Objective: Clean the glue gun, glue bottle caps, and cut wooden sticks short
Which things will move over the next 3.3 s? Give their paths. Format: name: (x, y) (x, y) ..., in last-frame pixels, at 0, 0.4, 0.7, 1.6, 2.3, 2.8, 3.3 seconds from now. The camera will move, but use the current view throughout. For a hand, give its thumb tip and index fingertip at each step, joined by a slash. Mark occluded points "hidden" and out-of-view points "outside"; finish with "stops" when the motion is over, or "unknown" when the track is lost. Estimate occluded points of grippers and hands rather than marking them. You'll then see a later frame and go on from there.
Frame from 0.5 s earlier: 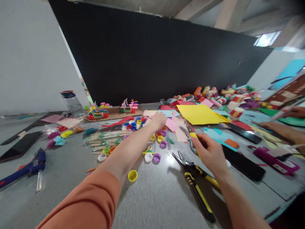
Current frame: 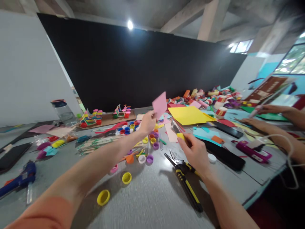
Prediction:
yellow utility knife: (180, 135) (169, 146) (166, 157) (176, 144) (173, 133) (172, 128) (172, 128)
pink paper sheet: (160, 105) (149, 135) (128, 161) (105, 169) (128, 163) hidden hidden
left hand: (162, 119)/(160, 115) (157, 141)/(159, 144) (151, 146)/(152, 154) (115, 151)/(116, 158) (117, 164)/(119, 165) (119, 200)/(126, 196) outside
right hand: (179, 138)/(180, 139) (170, 154)/(171, 148) (166, 166)/(167, 159) (175, 151)/(179, 146) (149, 122)/(150, 123) (146, 194)/(152, 199) outside

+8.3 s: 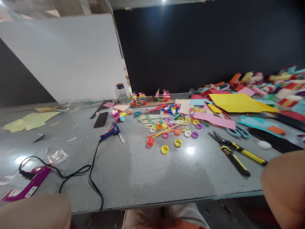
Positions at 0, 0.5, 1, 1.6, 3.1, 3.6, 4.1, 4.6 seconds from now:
blue glue gun: (112, 132) (112, 132) (112, 134) (139, 121) (125, 132) (120, 136) (124, 135) (124, 135)

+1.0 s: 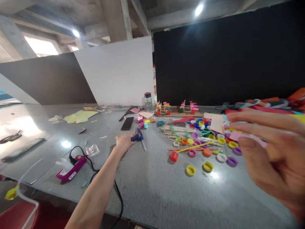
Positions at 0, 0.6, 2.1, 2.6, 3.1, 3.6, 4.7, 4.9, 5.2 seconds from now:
blue glue gun: (136, 137) (167, 130) (150, 139) (144, 141) (149, 141) stops
yellow bottle cap: (191, 170) (191, 170) (191, 170) (191, 170) (191, 170) (191, 166) (188, 169) (186, 169) (183, 162)
yellow bottle cap: (208, 167) (208, 167) (208, 167) (208, 167) (208, 167) (206, 161) (202, 163) (198, 163) (194, 158)
yellow and black snips: (297, 194) (297, 194) (297, 194) (297, 194) (297, 194) (297, 194) (283, 159) (277, 160) (277, 160)
left hand: (135, 140)/(133, 135) (157, 143)/(158, 142) (151, 149)/(151, 150) (146, 146)/(144, 144) (182, 166)/(181, 158) (200, 171)/(199, 169) (205, 162)/(200, 166) (201, 161)/(196, 165) (192, 165)/(192, 161)

